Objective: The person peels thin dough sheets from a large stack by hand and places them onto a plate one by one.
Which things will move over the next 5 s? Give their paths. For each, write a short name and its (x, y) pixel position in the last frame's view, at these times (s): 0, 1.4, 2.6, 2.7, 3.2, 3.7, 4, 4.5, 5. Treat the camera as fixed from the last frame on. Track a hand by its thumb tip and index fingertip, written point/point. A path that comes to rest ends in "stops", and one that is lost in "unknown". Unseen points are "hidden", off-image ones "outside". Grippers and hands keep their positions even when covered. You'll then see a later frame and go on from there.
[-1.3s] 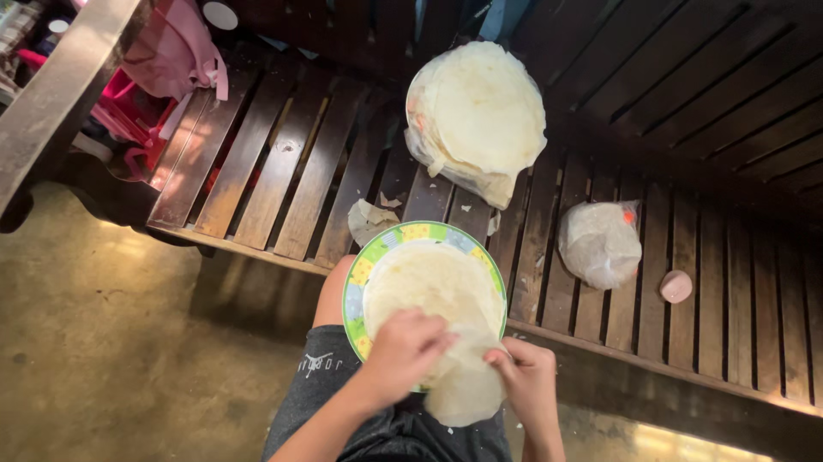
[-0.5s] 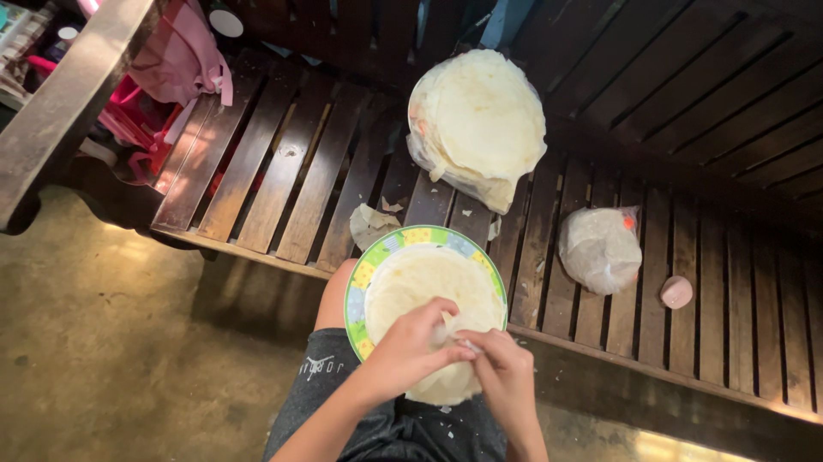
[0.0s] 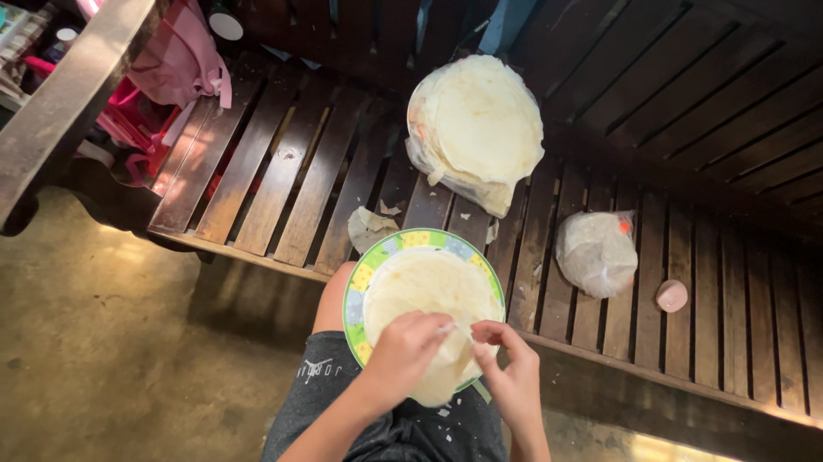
thin round dough sheet: (446, 363) (459, 359) (430, 386) (429, 380) (452, 346) (457, 347) (398, 341) (434, 380) (452, 353)
left hand: (446, 333)/(449, 324) (439, 331)/(441, 323) (444, 346)/(448, 335) (456, 360)/(448, 343) (427, 338)/(441, 326) (436, 339)/(441, 323) (386, 303)/(397, 295) (437, 332)/(452, 332) (462, 320)/(459, 323)
right hand: (474, 346)/(479, 330) (499, 326)/(493, 328) (460, 357)/(468, 332) (480, 354)/(470, 334) (492, 340)/(485, 327) (487, 345)/(488, 318) (571, 311)/(561, 315) (452, 343)/(446, 334) (518, 314)/(520, 309)

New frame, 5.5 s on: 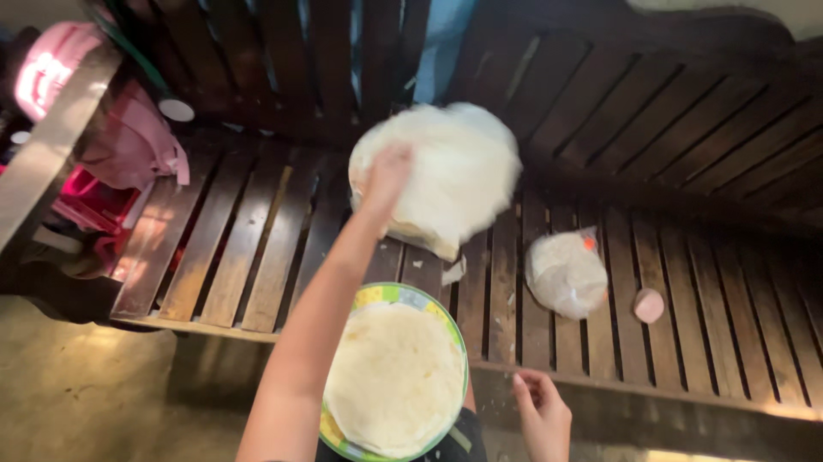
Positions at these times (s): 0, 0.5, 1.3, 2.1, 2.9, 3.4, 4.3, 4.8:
thin round dough sheet: (450, 169) (417, 167) stops
thin round dough sheet: (392, 376) (392, 376) (397, 373) (380, 374) (376, 370) stops
left hand: (412, 154)/(414, 144) (377, 348)/(377, 333) (395, 395)/(394, 376) (376, 393)/(376, 385) (396, 410)/(400, 410) (404, 408)/(410, 415) (411, 413)/(405, 414) (405, 411)/(405, 407)
right hand: (518, 379)/(519, 376) (469, 391)/(471, 385) (460, 389)/(475, 366) (455, 400)/(444, 392) (405, 424)/(409, 395) (408, 411)/(413, 395) (415, 411)/(420, 408) (419, 409)/(423, 395)

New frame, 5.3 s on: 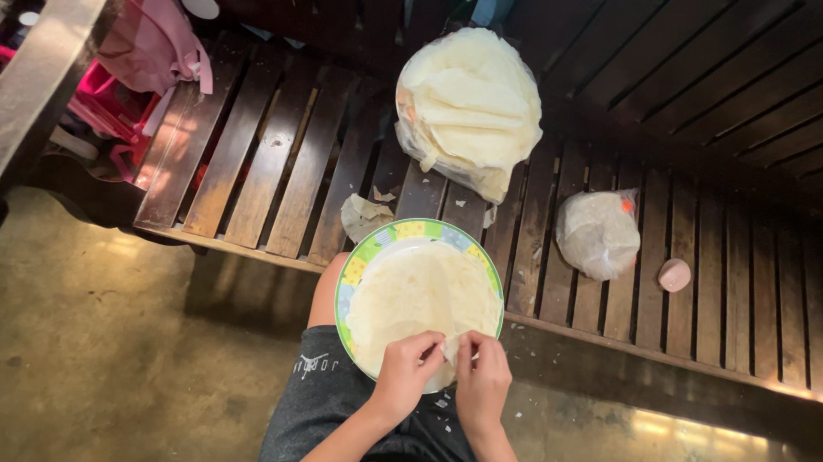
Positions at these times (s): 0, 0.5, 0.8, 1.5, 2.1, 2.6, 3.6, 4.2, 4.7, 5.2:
thin round dough sheet: (424, 311) (427, 320) (424, 326) (423, 332) (426, 338) (436, 326) (431, 329) (434, 324) (433, 335) (429, 341)
left hand: (443, 348)/(444, 343) (437, 337)/(430, 328) (435, 342)/(438, 332) (435, 347)/(431, 315) (432, 351)/(443, 340) (428, 330)/(425, 325) (446, 332)/(438, 326) (429, 325)/(431, 316) (428, 323)/(427, 319) (426, 327)/(433, 310)
right hand: (464, 339)/(469, 338) (470, 340)/(472, 341) (437, 351)/(455, 315) (449, 340)/(447, 327) (442, 347)/(454, 304) (459, 341)/(468, 313) (464, 339)/(460, 333) (485, 326)/(482, 320) (474, 327)/(473, 317) (472, 342)/(475, 325)

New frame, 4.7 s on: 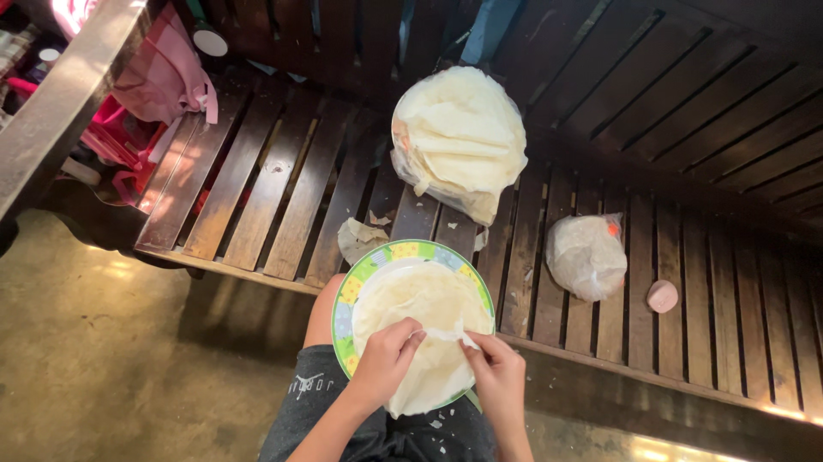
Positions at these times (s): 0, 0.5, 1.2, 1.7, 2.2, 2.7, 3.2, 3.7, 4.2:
thin round dough sheet: (427, 350) (423, 356) (419, 385) (425, 374) (421, 387) (432, 380) (429, 374) (441, 364) (431, 380)
left hand: (422, 339)/(421, 335) (420, 342)/(426, 325) (438, 361)/(427, 340) (415, 361)/(416, 348) (434, 356)/(424, 332) (426, 362)/(422, 356) (412, 360)/(421, 338) (410, 354)/(421, 337) (434, 355)/(437, 340)
right hand: (466, 343)/(465, 333) (464, 357)/(467, 341) (441, 352)/(455, 325) (464, 337)/(472, 338) (441, 352)/(445, 350) (461, 342)/(466, 333) (465, 340)/(466, 340) (481, 334)/(480, 325) (466, 348)/(463, 337)

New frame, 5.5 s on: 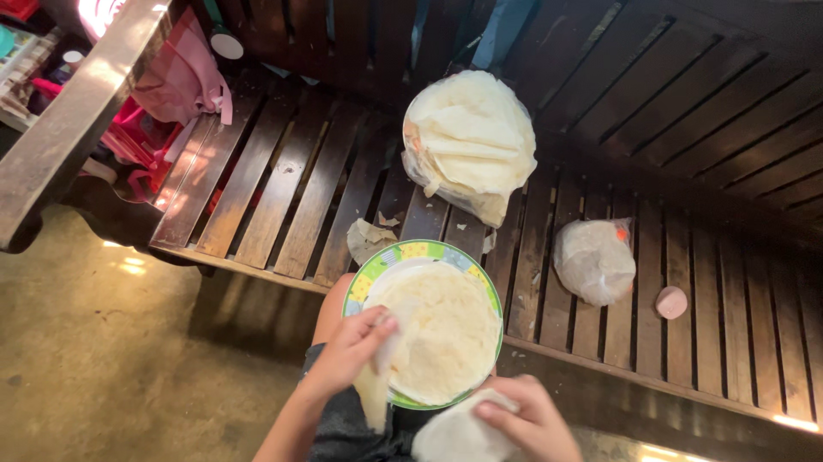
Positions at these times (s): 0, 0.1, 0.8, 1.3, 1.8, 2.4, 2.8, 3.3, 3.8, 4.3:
thin round dough sheet: (418, 381) (424, 398) (449, 355) (475, 131) stops
left hand: (388, 322)/(395, 333) (407, 336)/(410, 348) (509, 325)/(509, 319) (440, 125)/(424, 94) (475, 373)/(471, 357) (460, 365)/(455, 367) (466, 390)/(455, 381) (455, 376)/(455, 375) (461, 374)/(456, 374) (454, 373)/(445, 368)
right hand: (483, 400)/(480, 398) (447, 397)/(449, 394) (550, 349)/(556, 339) (555, 372)/(559, 364) (501, 366)/(500, 360) (491, 372)/(485, 360) (473, 370)/(479, 353) (469, 377)/(478, 359) (474, 384)/(468, 384) (477, 391)/(476, 396)

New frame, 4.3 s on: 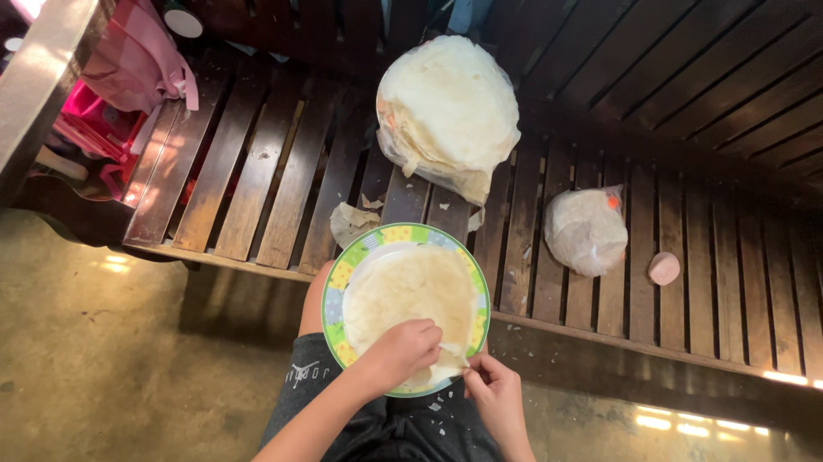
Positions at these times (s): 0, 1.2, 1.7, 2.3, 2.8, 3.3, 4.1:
thin round dough sheet: (410, 313) (401, 320) (402, 326) (396, 330) (392, 328) (387, 330) (386, 335)
left hand: (440, 354)/(431, 349) (438, 346)/(443, 335) (431, 336)/(433, 327) (451, 342)/(442, 337) (432, 344)/(425, 342) (436, 351)/(433, 344) (445, 341)/(425, 327)
right hand: (466, 370)/(465, 375) (459, 354)/(462, 348) (463, 330)/(468, 318) (460, 346)/(463, 336) (452, 343)/(456, 330) (450, 356)/(450, 343) (455, 357)/(451, 346)

